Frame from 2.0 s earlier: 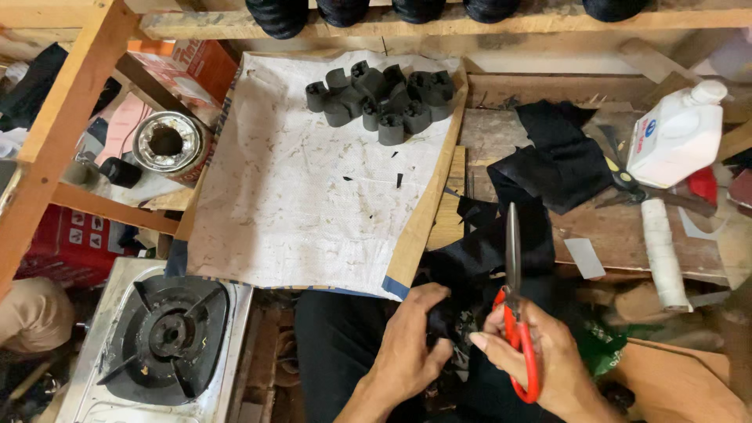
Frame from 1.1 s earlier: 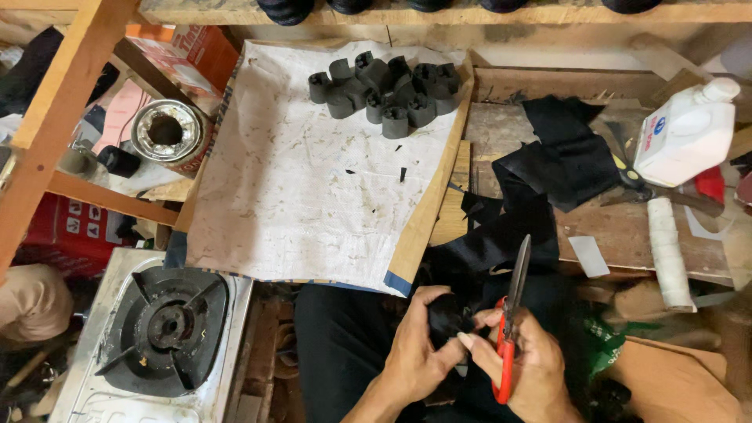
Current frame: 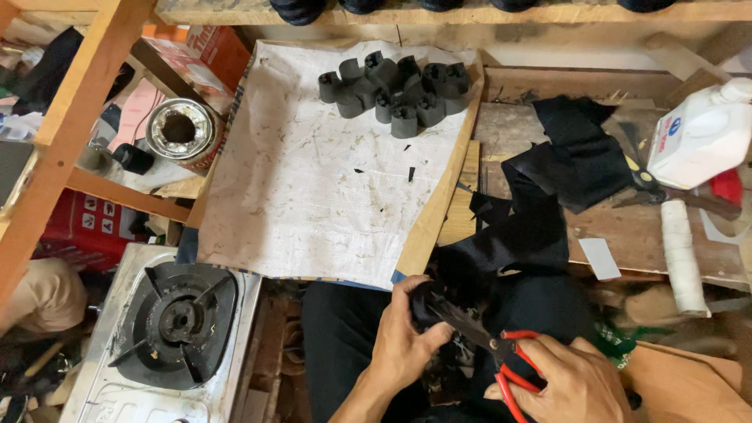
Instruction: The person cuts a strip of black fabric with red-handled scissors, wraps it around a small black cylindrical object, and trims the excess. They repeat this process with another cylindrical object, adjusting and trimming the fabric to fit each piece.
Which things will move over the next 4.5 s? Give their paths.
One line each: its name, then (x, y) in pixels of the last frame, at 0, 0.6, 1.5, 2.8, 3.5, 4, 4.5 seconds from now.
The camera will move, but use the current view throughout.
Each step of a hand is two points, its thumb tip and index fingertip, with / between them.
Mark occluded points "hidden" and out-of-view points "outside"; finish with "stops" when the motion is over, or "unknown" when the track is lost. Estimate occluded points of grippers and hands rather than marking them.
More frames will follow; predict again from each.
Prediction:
left hand: (450, 327)/(427, 282) (458, 333)/(435, 286) (456, 345)/(444, 293) (438, 333)/(433, 287) (449, 327)/(442, 282) (426, 314)/(433, 278) (431, 316)/(432, 279)
right hand: (503, 385)/(511, 334) (503, 398)/(514, 355) (501, 392)/(509, 343) (504, 385)/(513, 341) (496, 383)/(511, 336) (509, 374)/(515, 339) (498, 374)/(509, 328)

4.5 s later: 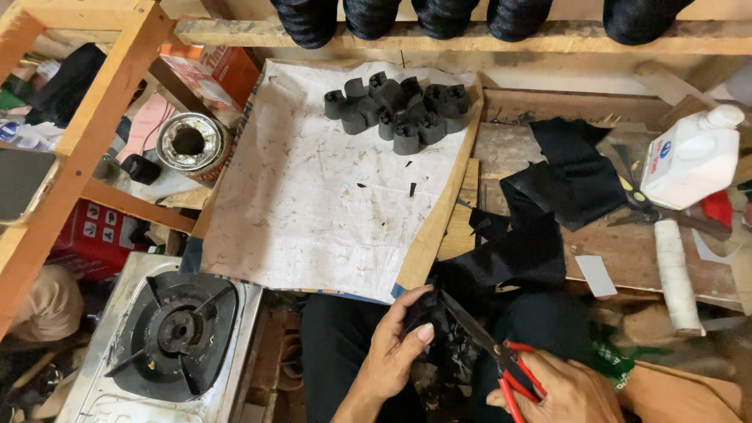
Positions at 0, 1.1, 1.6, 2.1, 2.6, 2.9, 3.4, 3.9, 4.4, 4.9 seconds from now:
red-handled scissors: (499, 355) (495, 352) (493, 351) (497, 353) (511, 358) (508, 360) (501, 370) (506, 360) (503, 365) (577, 298)
small black heel block wrapped in fabric: (424, 317) (430, 327) (432, 328) (431, 331) (412, 325) (423, 332) (420, 342) (427, 339) (437, 348) (431, 342)
left hand: (430, 330)/(432, 294) (438, 341)/(441, 305) (440, 342)/(443, 305) (434, 343)/(444, 312) (386, 313)/(424, 315) (403, 315)/(436, 322) (398, 321)/(433, 339) (404, 318)/(439, 332) (419, 324)/(452, 341) (421, 334)/(440, 323)
right hand: (496, 391)/(508, 344) (487, 399)/(496, 339) (492, 397)/(504, 339) (497, 394)/(506, 344) (511, 405)/(523, 359) (519, 398)/(527, 345) (513, 408)/(519, 363) (510, 407)/(526, 347) (515, 406)/(522, 369) (585, 348)/(584, 319)

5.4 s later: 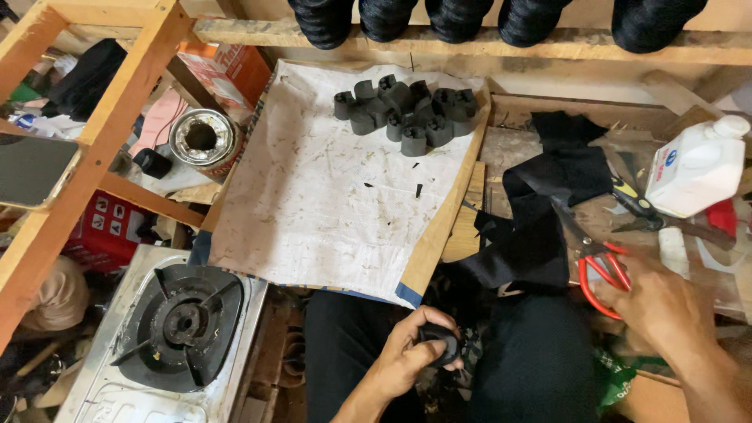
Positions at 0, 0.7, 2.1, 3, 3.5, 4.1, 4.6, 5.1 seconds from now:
small black heel block wrapped in fabric: (438, 344) (449, 331) (462, 327) (462, 343) (460, 324) (464, 336) (468, 335) (570, 360)
left hand: (439, 343)/(450, 329) (436, 311)/(455, 288) (429, 304)/(454, 279) (474, 365)/(458, 291) (465, 346)/(454, 305) (456, 358)/(457, 310) (463, 357)/(472, 303) (429, 195)/(423, 188)
right hand: (593, 284)/(622, 256) (455, 331)/(444, 322) (454, 347)/(450, 298) (467, 342)/(456, 322) (491, 322)/(471, 315) (479, 326)/(466, 311) (481, 324)/(473, 308) (586, 355)/(577, 338)

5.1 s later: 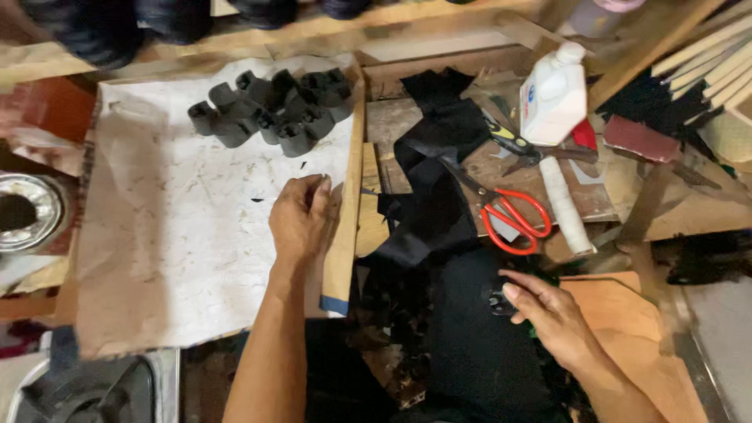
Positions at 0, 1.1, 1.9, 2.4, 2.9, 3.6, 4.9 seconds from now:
red-handled scissors: (491, 200) (491, 200) (491, 200) (491, 200) (491, 200) (491, 200) (483, 231)
long black fabric strip: (437, 214) (437, 214) (437, 214) (437, 214) (435, 207) (423, 184) (413, 186)
left hand: (330, 189)/(323, 183) (323, 185)/(323, 183) (336, 190)/(334, 187) (343, 194)/(340, 190) (336, 188)/(334, 186) (398, 181)/(391, 183) (396, 187)/(399, 192)
right hand: (513, 291)/(504, 277) (508, 253)/(508, 237) (452, 203)/(451, 176) (456, 200)/(459, 176) (452, 187)/(455, 180) (451, 179)/(450, 168) (481, 253)/(482, 246)

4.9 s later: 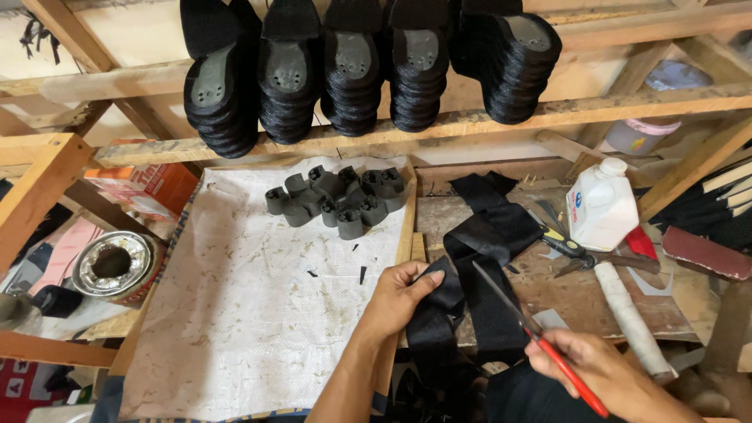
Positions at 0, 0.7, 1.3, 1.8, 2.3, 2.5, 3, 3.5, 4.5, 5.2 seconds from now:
red-handled scissors: (535, 333) (494, 315) (484, 304) (483, 305) (480, 305) (474, 301) (477, 300) (555, 283) stops
small dark cylindrical heel block: (350, 224) (350, 224) (350, 224) (350, 224) (350, 224) (350, 224) (350, 224) (350, 224) (350, 221) (344, 262)
left hand: (440, 277)/(444, 282) (423, 263)/(429, 272) (420, 263)/(426, 271) (421, 265)/(426, 271) (422, 267)/(427, 273) (426, 270)/(432, 277) (426, 270)/(432, 276) (419, 268)/(425, 271) (369, 225)/(334, 206) (337, 269)/(329, 248)
right hand: (532, 360)/(533, 353) (492, 325)/(521, 346) (486, 314)/(506, 333) (484, 318)/(494, 337) (476, 319)/(493, 337) (469, 313)/(487, 332) (472, 316)/(482, 327) (555, 306)/(579, 293) (454, 279)/(447, 274) (455, 281)/(449, 271)

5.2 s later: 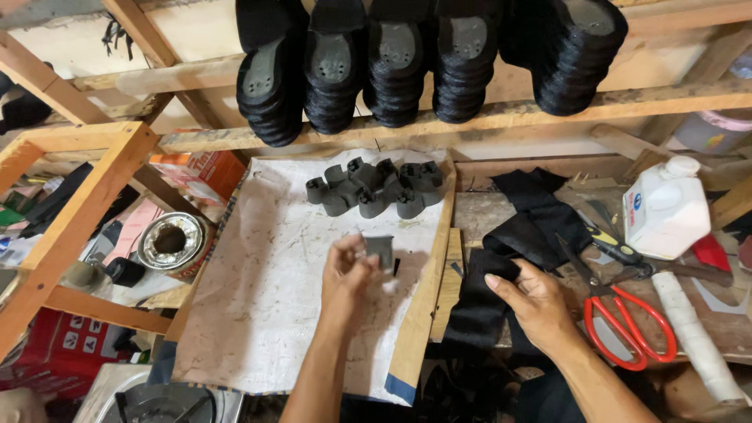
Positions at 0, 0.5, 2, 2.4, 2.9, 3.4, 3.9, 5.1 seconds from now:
small dark cylindrical heel block: (378, 254) (412, 314) (456, 363) (456, 365) (458, 371) (449, 369) (447, 372) (460, 393)
long black fabric strip: (495, 276) (501, 304) (528, 310) (530, 311) (531, 313) (532, 316) (531, 318) (535, 322)
left hand: (371, 260)/(365, 239) (407, 312)/(408, 296) (478, 394)/(459, 336) (469, 387)/(460, 341) (472, 384)/(460, 353) (472, 380)/(451, 343) (464, 386)/(445, 342) outside/(465, 356)
right hand: (492, 280)/(485, 270) (486, 322)/(479, 313) (488, 360)/(490, 355) (487, 367)/(491, 362) (489, 370)/(493, 368) (493, 383)/(493, 359) (506, 397)/(513, 384) (489, 394)/(494, 381)

